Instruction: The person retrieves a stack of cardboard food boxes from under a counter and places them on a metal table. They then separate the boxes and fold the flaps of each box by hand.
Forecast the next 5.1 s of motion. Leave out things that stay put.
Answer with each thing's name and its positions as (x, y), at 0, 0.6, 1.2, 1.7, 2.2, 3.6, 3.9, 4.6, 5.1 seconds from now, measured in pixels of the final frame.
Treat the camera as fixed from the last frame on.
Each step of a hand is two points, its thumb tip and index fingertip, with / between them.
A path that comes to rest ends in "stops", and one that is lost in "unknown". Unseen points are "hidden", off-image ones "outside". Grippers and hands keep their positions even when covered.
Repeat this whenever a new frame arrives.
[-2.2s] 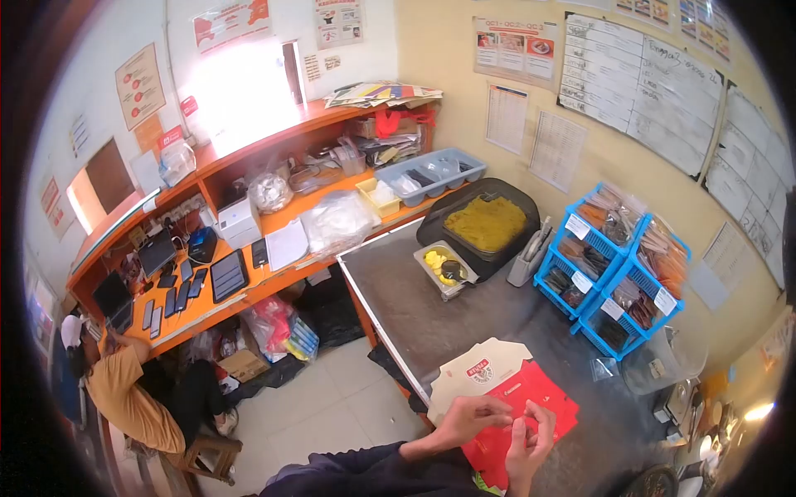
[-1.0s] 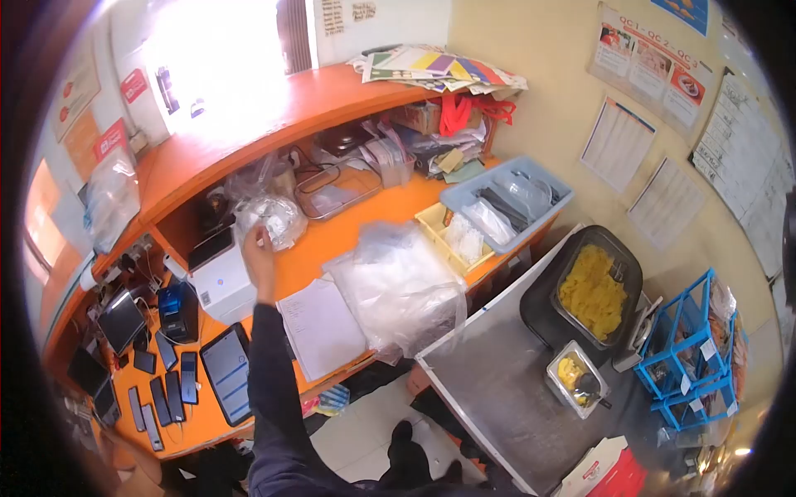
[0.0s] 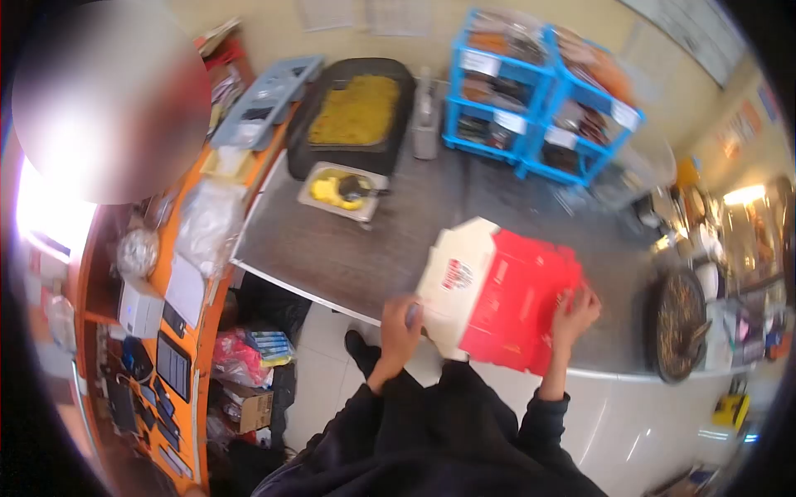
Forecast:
stack of flat red and white box blanks: (500, 296) (507, 299) (515, 301) (516, 355) (527, 357) (496, 372) (495, 373) (526, 260) (513, 285)
left hand: (418, 311)/(413, 297) (444, 293)/(421, 280) (397, 275)/(409, 273) (361, 327)/(398, 319) (373, 331)/(406, 320) (374, 329)/(410, 330) (376, 322)/(407, 325) (427, 278)/(425, 258) (426, 295)/(422, 273)
right hand: (564, 294)/(583, 286) (559, 304)/(576, 292) (596, 304)/(598, 297) (606, 380)/(598, 352) (606, 317)/(605, 306) (539, 343)/(537, 329) (558, 348)/(543, 360) (603, 287)/(608, 267) (583, 305)/(589, 288)

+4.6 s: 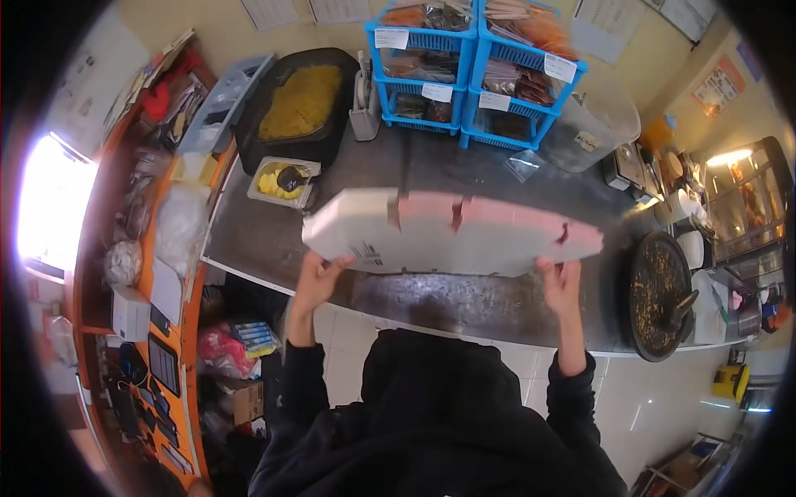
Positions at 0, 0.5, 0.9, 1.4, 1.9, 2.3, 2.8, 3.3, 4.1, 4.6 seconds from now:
stack of flat red and white box blanks: (448, 232) (444, 261) (444, 277) (426, 261) (422, 266) (423, 266) (421, 266) (423, 260) (420, 274) (420, 274)
left hand: (347, 258)/(345, 238) (354, 274)/(350, 253) (351, 274)/(340, 240) (355, 255)/(343, 256) (347, 266)/(340, 259) (346, 270)/(340, 259) (348, 270)/(339, 258) (351, 265)/(337, 257) (325, 285)/(311, 260) (339, 278)/(335, 264)
right hand: (541, 259)/(548, 235) (524, 278)/(533, 260) (499, 285)/(516, 252) (480, 261)/(492, 261) (473, 270)/(502, 252) (477, 269)/(505, 252) (478, 267)/(504, 251) (484, 259)/(498, 246) (494, 273)/(504, 252) (489, 269)/(491, 248)

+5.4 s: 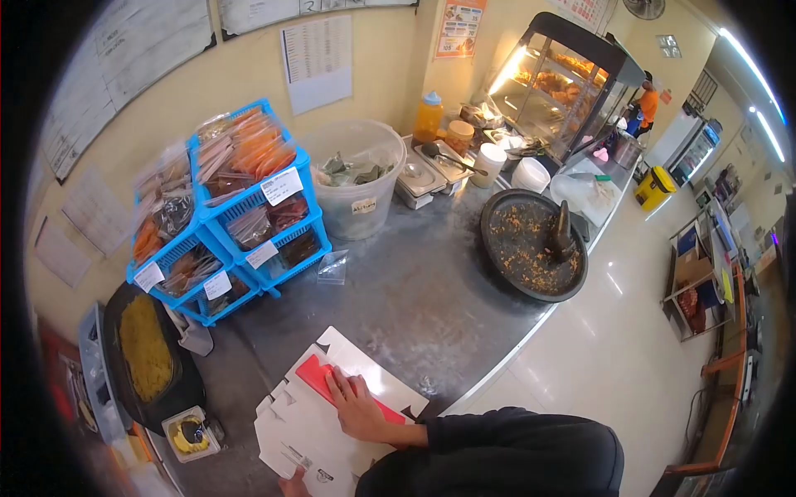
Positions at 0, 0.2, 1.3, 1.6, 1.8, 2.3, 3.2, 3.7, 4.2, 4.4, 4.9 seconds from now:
red and white cardboard food box: (326, 422) (327, 424) (321, 434) (320, 434) (328, 423) (339, 411) (325, 432) stops
left hand: (301, 471)/(299, 463) (302, 468)/(300, 462) (286, 457)/(283, 453) (282, 462)/(283, 456) (324, 418)/(282, 403) (320, 408)/(291, 395) (279, 461)/(260, 456) (317, 404)/(304, 393) (292, 412)/(276, 390) (290, 409)/(278, 399) (316, 420)/(292, 409)
right hand: (345, 410)/(333, 374) (340, 408)/(334, 373) (335, 430)/(316, 407) (333, 435)/(313, 413) (342, 437)/(321, 417) (347, 436)/(328, 414) (306, 382)/(290, 373) (325, 400)/(312, 392) (322, 387)/(307, 385) (318, 380)/(305, 377) (323, 387)/(305, 382)

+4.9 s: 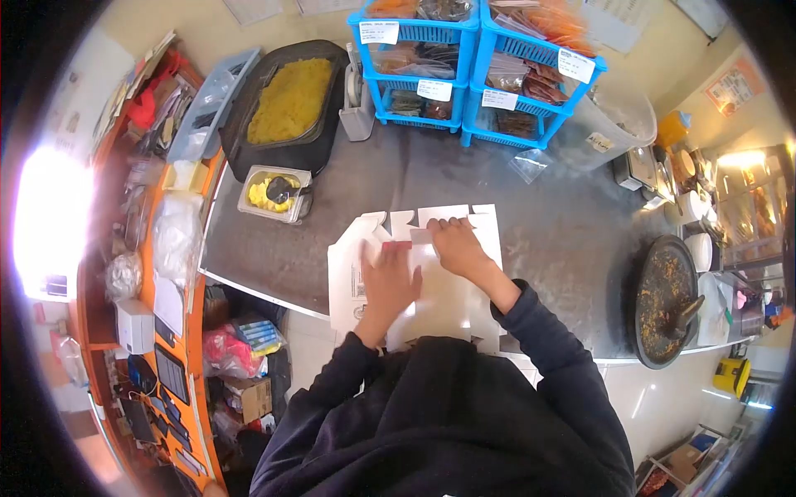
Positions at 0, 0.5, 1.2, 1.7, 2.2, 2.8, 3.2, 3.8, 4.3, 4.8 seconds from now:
left hand: (417, 268)/(406, 241) (430, 246)/(431, 241) (435, 238)/(430, 233) (456, 305)/(448, 275) (431, 333)/(435, 321) (431, 322)/(425, 293) (395, 338)/(403, 324) (431, 324)/(434, 313) (426, 338)/(433, 331) (424, 336)/(432, 328)
right hand: (447, 246)/(437, 229) (482, 233)/(478, 219) (488, 263)/(509, 239) (478, 282)/(485, 264) (453, 334)/(450, 315) (448, 311)/(446, 298) (447, 321)/(442, 310) (449, 329)/(455, 305) (476, 343)/(473, 332) (474, 311)/(465, 284)

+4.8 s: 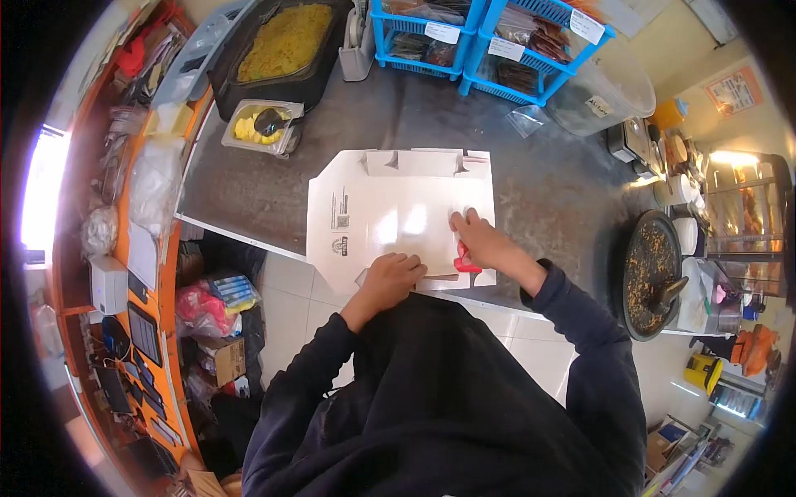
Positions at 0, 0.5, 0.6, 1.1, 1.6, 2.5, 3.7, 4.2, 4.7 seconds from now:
red and white cardboard food box: (400, 224) (406, 246) (406, 247) (415, 236) (399, 234) (410, 246) (436, 267) (433, 247) (435, 241)
left hand: (412, 279)/(420, 271) (418, 295)/(417, 287) (416, 284)/(415, 281) (425, 270)/(425, 266) (367, 265)/(366, 259) (407, 269)/(401, 229) (432, 287)/(433, 277) (401, 279)/(400, 260) (421, 269)/(429, 243)
right hand: (464, 257)/(457, 227) (476, 297)/(476, 285) (482, 293)/(481, 279) (458, 267)/(454, 263) (438, 265)/(433, 258) (424, 268)/(460, 246) (463, 280)/(461, 253) (453, 250)/(470, 242) (451, 254)/(455, 249)

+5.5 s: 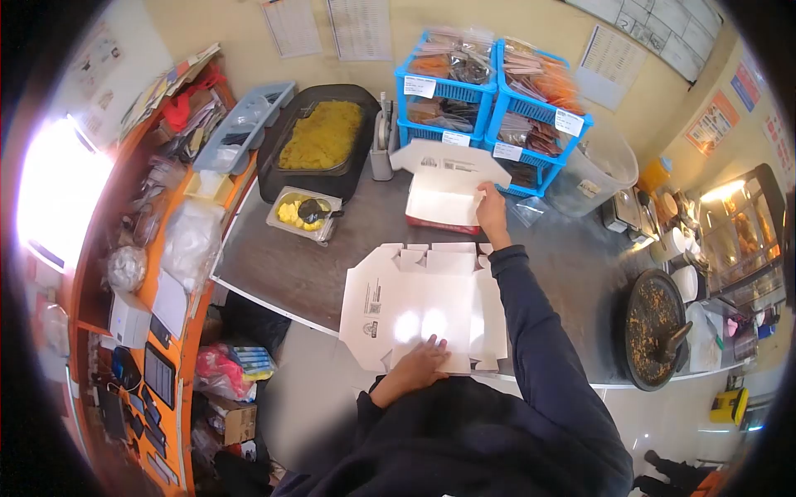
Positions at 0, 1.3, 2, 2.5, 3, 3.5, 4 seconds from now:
red and white cardboard food box: (420, 313) (430, 308) (443, 305) (446, 300) (490, 338) (484, 343) (496, 313)
left hand: (445, 377)/(447, 352) (442, 341)/(447, 333) (434, 349)/(432, 347) (453, 337)/(455, 319) (480, 354)/(479, 353) (489, 356)/(489, 353) (449, 353)/(449, 344)
right hand: (484, 198)/(481, 187) (471, 332)/(473, 329) (472, 329)/(479, 308) (461, 353)/(490, 320) (514, 346)/(516, 323) (510, 347)/(518, 330) (512, 318)/(521, 316)

